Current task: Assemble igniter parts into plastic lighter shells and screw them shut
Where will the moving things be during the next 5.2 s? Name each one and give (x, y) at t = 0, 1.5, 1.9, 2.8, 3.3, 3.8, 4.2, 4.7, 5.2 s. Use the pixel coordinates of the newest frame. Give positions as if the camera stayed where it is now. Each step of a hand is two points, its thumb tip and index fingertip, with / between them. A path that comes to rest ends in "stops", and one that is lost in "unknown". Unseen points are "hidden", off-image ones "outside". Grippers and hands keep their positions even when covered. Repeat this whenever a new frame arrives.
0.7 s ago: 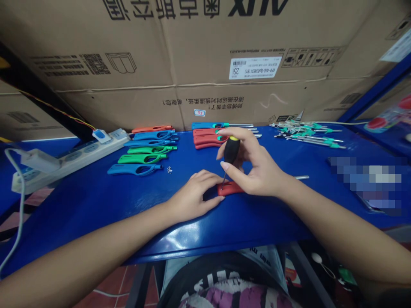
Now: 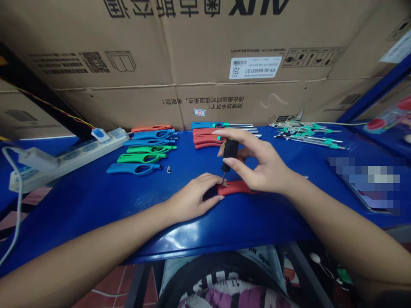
black and yellow screwdriver: (229, 156) (231, 157) (228, 159) (232, 159) (231, 162) (228, 161) (228, 163) (230, 161) (228, 164)
right hand: (226, 162)/(217, 135) (233, 160)/(218, 135) (232, 159)/(219, 136) (235, 162)/(218, 144) (231, 163)/(219, 145) (236, 160)/(215, 146) (233, 161)/(217, 150) (232, 159)/(218, 142) (235, 159)/(216, 148)

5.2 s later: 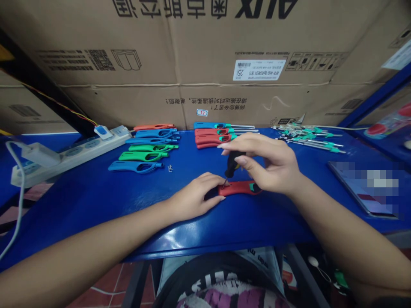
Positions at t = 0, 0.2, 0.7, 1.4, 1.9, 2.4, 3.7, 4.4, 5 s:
black and yellow screwdriver: (232, 164) (231, 164) (232, 163) (230, 166) (232, 164) (298, 119) (276, 142) (278, 142) (280, 142)
red lighter with metal tube: (244, 187) (243, 187) (244, 187) (242, 187) (240, 188) (227, 159) (224, 150) stops
left hand: (226, 198)/(232, 188) (226, 198)/(231, 188) (227, 198)/(232, 187) (226, 198)/(232, 187) (223, 198)/(228, 184) (203, 167)/(208, 158) (201, 156)/(201, 151) (169, 134)/(164, 135) (164, 131)/(161, 125)
right hand: (239, 159)/(221, 148) (237, 164)/(218, 147) (236, 161)/(220, 147) (233, 166)/(219, 153) (227, 168)/(221, 151) (283, 121)/(286, 110) (271, 145)/(267, 140) (275, 135)/(267, 124) (272, 135)/(265, 125)

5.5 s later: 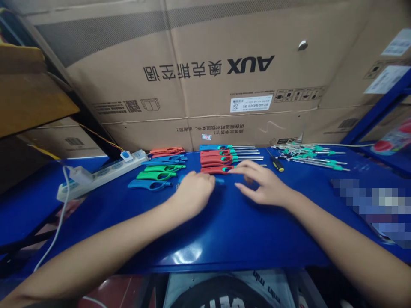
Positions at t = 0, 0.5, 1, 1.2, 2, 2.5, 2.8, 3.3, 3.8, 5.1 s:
blue lighter shell half: (215, 181) (225, 195) (223, 191) (224, 190) (225, 188) (214, 186) stops
blue lighter shell half: (215, 183) (224, 199) (224, 195) (226, 196) (230, 208) (234, 207) (231, 202) (229, 201) (215, 202) (219, 200)
metal igniter tube with wires: hidden hidden hidden hidden hidden hidden hidden (317, 152) (259, 155) (239, 203)
left hand: (209, 185)/(208, 187) (222, 203)/(221, 185) (212, 202)/(216, 184) (214, 201)/(217, 185) (216, 195)/(217, 189) (221, 212)/(222, 201) (218, 209)/(217, 201) (217, 210)/(215, 201) (201, 207)/(202, 198) (208, 199)/(217, 198)
right hand: (240, 185)/(231, 176) (239, 201)/(241, 198) (239, 198)/(242, 194) (240, 198)/(245, 193) (240, 191)/(254, 191) (309, 166)/(308, 158) (314, 166)/(312, 158) (312, 153)/(310, 149) (260, 156)/(257, 155) (244, 204)/(243, 207)

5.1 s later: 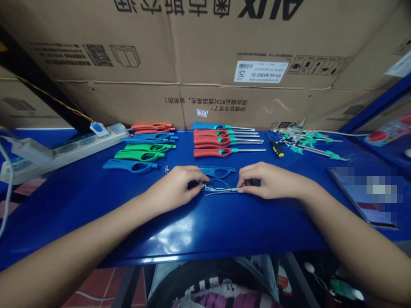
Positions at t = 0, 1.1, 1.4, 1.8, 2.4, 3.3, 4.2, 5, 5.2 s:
metal igniter tube with wires: (236, 189) (231, 187) (231, 186) (232, 185) (225, 187) stops
left hand: (202, 184)/(212, 184) (198, 180)/(206, 180) (197, 182)/(204, 182) (200, 183)/(207, 184) (206, 184)/(210, 183) (206, 184)/(210, 185) (208, 189)/(213, 185) (207, 193)/(212, 182) (208, 194)/(213, 185)
right hand: (242, 191)/(240, 193) (236, 189)/(236, 190) (234, 189)/(234, 190) (236, 184)/(240, 189) (230, 190)/(227, 187) (226, 184)/(224, 180) (228, 186)/(224, 186) stops

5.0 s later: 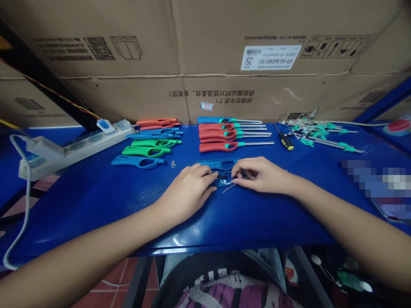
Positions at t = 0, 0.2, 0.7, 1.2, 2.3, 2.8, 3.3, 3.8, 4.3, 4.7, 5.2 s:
blue lighter shell half: (220, 179) (222, 178) (222, 180) (224, 178) (226, 179) (229, 180) (229, 179) (229, 180) (229, 180) (220, 180) (218, 182)
metal igniter tube with wires: (232, 182) (232, 182) (236, 182) (243, 181) (239, 184) (259, 182) (259, 182) (259, 182) (259, 182) (240, 183) (238, 182)
teal plastic trigger: hidden hidden hidden hidden hidden hidden hidden (256, 169) (242, 166) (232, 179) (229, 179)
left hand: (215, 187)/(220, 176) (216, 188)/(220, 179) (218, 187)/(228, 175) (216, 190)/(230, 185) (215, 192)/(231, 186) (213, 191)/(228, 187) (216, 190)/(228, 187) (217, 190)/(227, 188) (219, 190)/(227, 185) (220, 189)/(225, 180) (219, 189)/(225, 180)
right hand: (234, 182)/(234, 182) (234, 182)/(233, 179) (232, 178)/(231, 180) (241, 185)/(240, 184) (243, 185)/(236, 189) (305, 142)/(306, 139) unknown

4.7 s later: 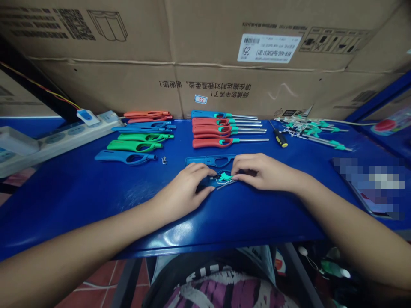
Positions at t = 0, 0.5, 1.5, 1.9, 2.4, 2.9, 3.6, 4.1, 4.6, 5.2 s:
blue lighter shell half: (213, 178) (211, 179) (214, 180) (213, 179) (216, 178) (214, 180) (227, 176) (226, 178) (223, 180) (223, 180)
metal igniter tube with wires: (233, 181) (231, 180) (234, 182) (231, 181) (233, 179) (232, 181) (258, 178) stops
small translucent gas tank: hidden hidden hidden hidden hidden hidden hidden (291, 118) (273, 114) (210, 164)
left hand: (213, 187)/(219, 178) (212, 187)/(218, 177) (207, 190)/(222, 177) (204, 190)/(221, 177) (206, 192)/(222, 184) (208, 191)/(221, 187) (205, 191)/(226, 186) (205, 190)/(227, 186) (215, 183)/(226, 165) (216, 173)/(218, 167)
right hand: (235, 178)/(234, 181) (234, 178)/(235, 184) (233, 187)/(231, 185) (231, 183)/(229, 184) (233, 181)/(232, 180) (235, 182)/(232, 182) (291, 124)/(289, 118) (289, 122)/(286, 120) (263, 117)/(264, 115) (228, 173)/(223, 164)

